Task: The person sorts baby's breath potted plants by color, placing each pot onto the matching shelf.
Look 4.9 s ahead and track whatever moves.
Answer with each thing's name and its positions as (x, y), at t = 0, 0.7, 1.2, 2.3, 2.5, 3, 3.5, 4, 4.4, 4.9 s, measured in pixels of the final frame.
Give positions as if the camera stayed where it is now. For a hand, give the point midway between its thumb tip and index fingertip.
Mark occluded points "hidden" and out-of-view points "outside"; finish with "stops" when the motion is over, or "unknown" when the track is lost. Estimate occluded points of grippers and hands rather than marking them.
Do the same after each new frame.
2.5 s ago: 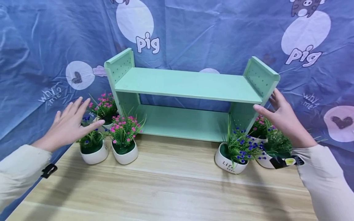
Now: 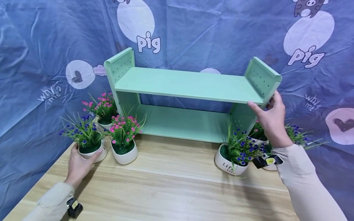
white pot of blue flowers: (91, 144) (88, 143) (81, 135) (66, 78) (69, 68) (104, 53) (139, 53) (143, 60) stops
left hand: (88, 147) (85, 148) (78, 140) (67, 86) (66, 76) (101, 60) (135, 52) (142, 62) (144, 66) (143, 66)

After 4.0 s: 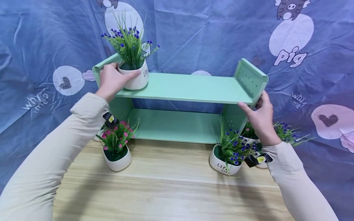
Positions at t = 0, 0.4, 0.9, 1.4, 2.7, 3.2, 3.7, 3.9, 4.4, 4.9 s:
left hand: (133, 65) (134, 69) (134, 70) (134, 71) (124, 78) (119, 96) (104, 110) (98, 114) (82, 122) (78, 130)

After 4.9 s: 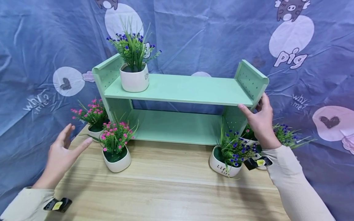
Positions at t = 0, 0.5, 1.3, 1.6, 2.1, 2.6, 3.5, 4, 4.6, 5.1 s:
white pot of pink flowers: (116, 151) (116, 151) (117, 151) (117, 151) (122, 152) (119, 150) (119, 150) (119, 149) (119, 150) (125, 149)
left hand: (78, 131) (90, 142) (109, 155) (110, 154) (115, 157) (106, 153) (111, 156) (115, 156) (116, 157) (120, 155)

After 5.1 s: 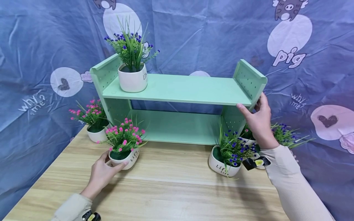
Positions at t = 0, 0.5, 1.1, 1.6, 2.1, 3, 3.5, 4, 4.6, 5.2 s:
white pot of pink flowers: (124, 149) (129, 139) (133, 128) (136, 123) (138, 119) (140, 115) stops
left hand: (119, 156) (124, 145) (130, 136) (134, 130) (136, 125) (139, 120) (139, 120) (138, 122) (131, 134) (106, 141)

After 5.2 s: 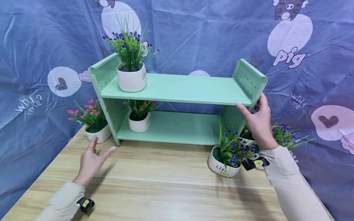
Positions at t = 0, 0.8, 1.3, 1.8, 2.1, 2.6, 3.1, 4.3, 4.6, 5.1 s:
white pot of pink flowers: (96, 123) (96, 123) (96, 124) (96, 123) (96, 124) (96, 124) (94, 125) (86, 134) (85, 138) (93, 142)
left hand: (104, 142) (86, 135) (91, 133) (93, 132) (94, 131) (94, 131) (91, 132) (81, 142) (81, 147) (88, 154)

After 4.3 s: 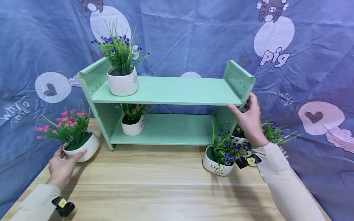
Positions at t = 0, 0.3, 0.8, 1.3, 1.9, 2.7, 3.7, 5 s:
white pot of pink flowers: (77, 139) (76, 143) (85, 148) (95, 151) (118, 155) (138, 150) (150, 134) (155, 125)
left hand: (72, 148) (72, 153) (80, 160) (91, 164) (111, 165) (132, 157) (146, 142) (156, 132)

